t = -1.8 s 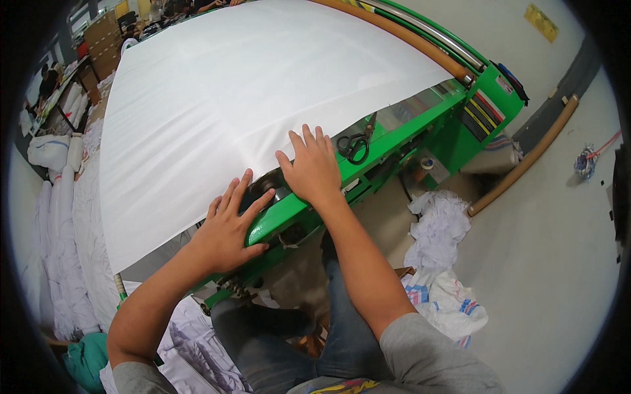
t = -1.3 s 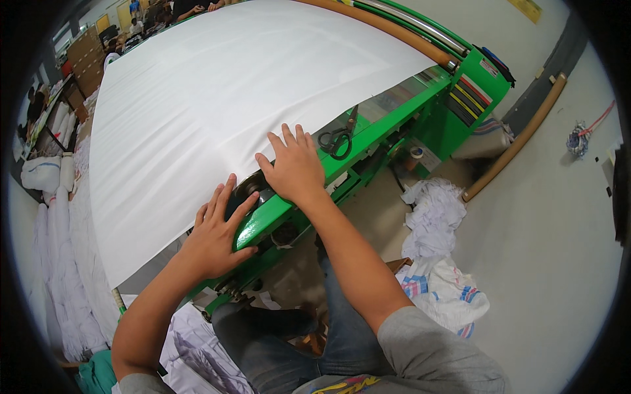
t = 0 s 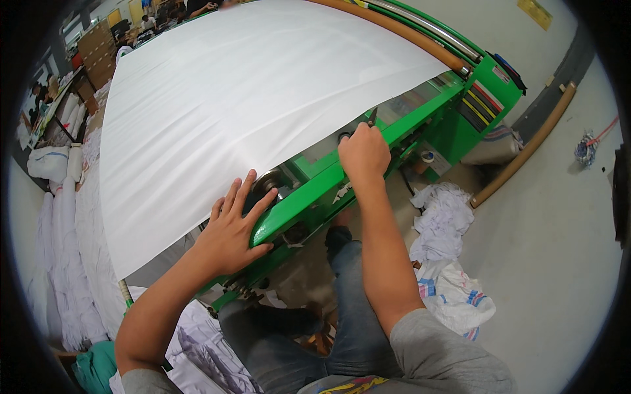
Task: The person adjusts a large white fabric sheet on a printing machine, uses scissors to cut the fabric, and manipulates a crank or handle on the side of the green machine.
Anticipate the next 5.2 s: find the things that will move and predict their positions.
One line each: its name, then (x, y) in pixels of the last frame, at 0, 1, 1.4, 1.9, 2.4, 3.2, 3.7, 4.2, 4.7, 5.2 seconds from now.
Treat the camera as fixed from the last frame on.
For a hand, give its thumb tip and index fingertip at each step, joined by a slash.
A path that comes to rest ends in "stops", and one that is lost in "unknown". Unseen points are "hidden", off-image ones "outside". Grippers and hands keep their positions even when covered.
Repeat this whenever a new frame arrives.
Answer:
black scissors: (367, 128) (382, 120) (301, 172) (237, 226) (230, 209) (232, 212) (231, 212) (228, 206) (228, 200) (234, 191)
left hand: (264, 247)/(274, 192) (265, 249)/(272, 193) (268, 245)/(269, 198) (227, 188)/(233, 189) (202, 166)/(223, 171) (213, 174)/(224, 181) (210, 174)/(222, 185) (205, 171)/(215, 182) (217, 180)/(222, 176) (234, 195)/(235, 174)
right hand: (348, 137)/(360, 137) (337, 135)/(360, 112) (274, 222)/(276, 183) (251, 270)/(233, 232) (250, 259)/(234, 210) (253, 257)/(237, 214) (251, 262)/(236, 215) (245, 256)/(235, 207) (247, 253)/(238, 203) (258, 242)/(249, 192)

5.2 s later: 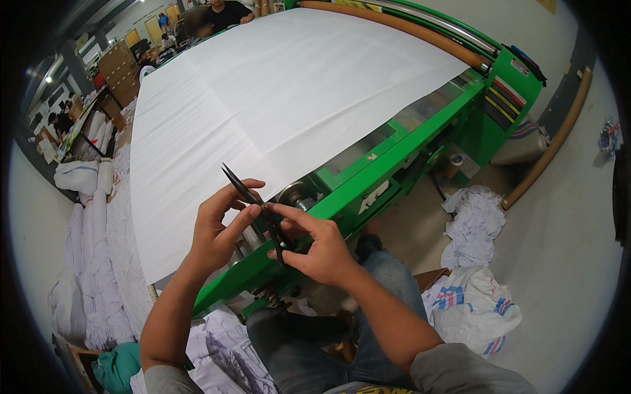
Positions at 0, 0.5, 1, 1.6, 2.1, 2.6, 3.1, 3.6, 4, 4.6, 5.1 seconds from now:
black scissors: (258, 205) (266, 208) (284, 210) (290, 202) (288, 201) (288, 196) (286, 187) (301, 174) (340, 152) (328, 169) (406, 198)
large white fabric sheet: (271, 103) (271, 103) (271, 103) (271, 103) (271, 103) (271, 103) (271, 103) (271, 103) (271, 103) (304, 93) (270, 98)
left hand: (257, 209)/(259, 188) (271, 225)/(275, 200) (280, 233)/(290, 204) (283, 236)/(290, 204) (281, 237)/(288, 202) (281, 238)/(286, 203) (257, 215)/(263, 188) (226, 204)/(233, 196) (292, 171)/(289, 155) (309, 158)/(311, 150) (296, 152)/(288, 143)
right hand: (283, 252)/(274, 205) (278, 255)/(278, 214) (276, 254)/(277, 219) (280, 247)/(282, 215) (281, 246)/(282, 213) (284, 248)/(282, 211) (270, 233)/(274, 207) (285, 214)/(293, 212) (321, 186)/(328, 184) (318, 202)/(322, 196) (409, 189)/(400, 188)

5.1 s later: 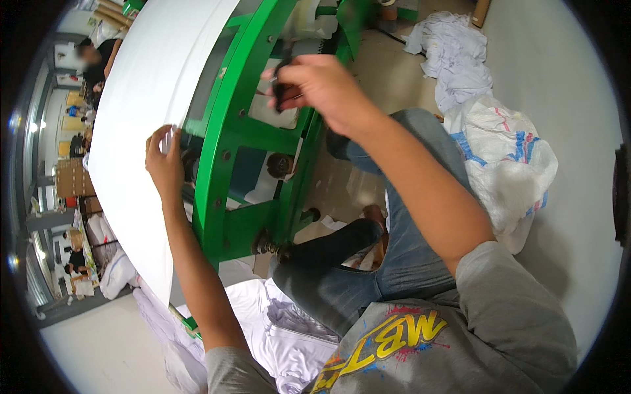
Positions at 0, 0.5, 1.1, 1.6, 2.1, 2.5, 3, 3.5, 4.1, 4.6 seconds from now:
black scissors: (279, 84) (307, 139) (313, 157) (322, 181) (331, 188) (331, 190) (336, 188) (341, 187) (338, 192) (337, 191)
large white fabric sheet: (138, 108) (145, 103) (151, 98) (143, 111) stops
left hand: (176, 130)/(169, 128) (166, 138)/(165, 137) (171, 130)/(166, 127) (161, 135)/(157, 130) (171, 134)/(162, 123) (173, 133)/(166, 120) (178, 125)/(169, 113) (177, 119)/(168, 112) (140, 175)/(136, 165) (157, 283)/(146, 283)
right hand: (270, 74)/(266, 79) (313, 161)/(317, 149) (332, 173)/(330, 171) (347, 188)/(341, 184) (353, 193)/(348, 189) (350, 195)/(347, 192) (355, 193)/(356, 190) (361, 190)/(350, 181) (356, 196)/(356, 190) (355, 195)/(353, 190)

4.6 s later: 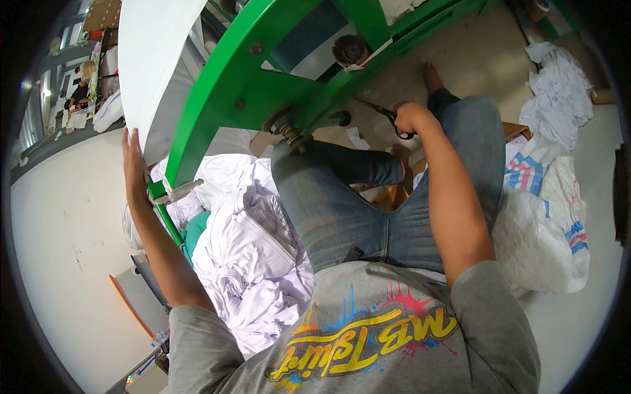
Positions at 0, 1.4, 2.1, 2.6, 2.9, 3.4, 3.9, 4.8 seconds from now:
black scissors: (385, 113) (386, 116) (383, 114) (383, 116) (386, 116) (390, 113) (393, 133) outside
large white fabric sheet: (153, 44) (153, 44) (153, 44) (153, 44) (153, 44) (153, 44) (162, 16) (159, 42)
left hand: (137, 129)/(127, 125) (353, 80)/(343, 64) (355, 57)/(327, 45) (370, 69)/(339, 47) (365, 84)/(329, 55) (136, 159)/(122, 152) (152, 151)/(148, 150) (141, 155)/(148, 146)
right hand: (402, 130)/(402, 123) (399, 130)/(402, 125) (398, 132)/(399, 126) (399, 133)/(398, 126) (400, 134)/(401, 126) (403, 132)/(404, 122) (416, 147)/(401, 131) (223, 3)/outside

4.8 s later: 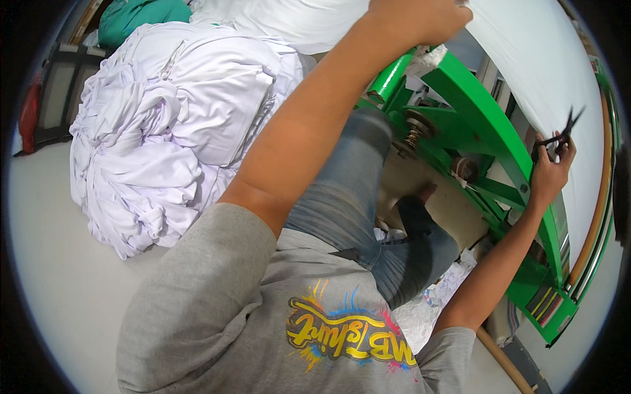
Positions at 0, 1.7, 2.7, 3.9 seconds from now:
black scissors: (565, 134) (569, 154) (573, 152) (578, 158)
large white fabric sheet: (537, 69) (552, 99) (542, 76) (542, 76)
left hand: (462, 7)/(447, 0) outside outside (548, 62)/(545, 42)
right hand: (540, 135)/(562, 134) (558, 161)/(570, 158) (554, 158)/(566, 158) (559, 162)/(573, 169)

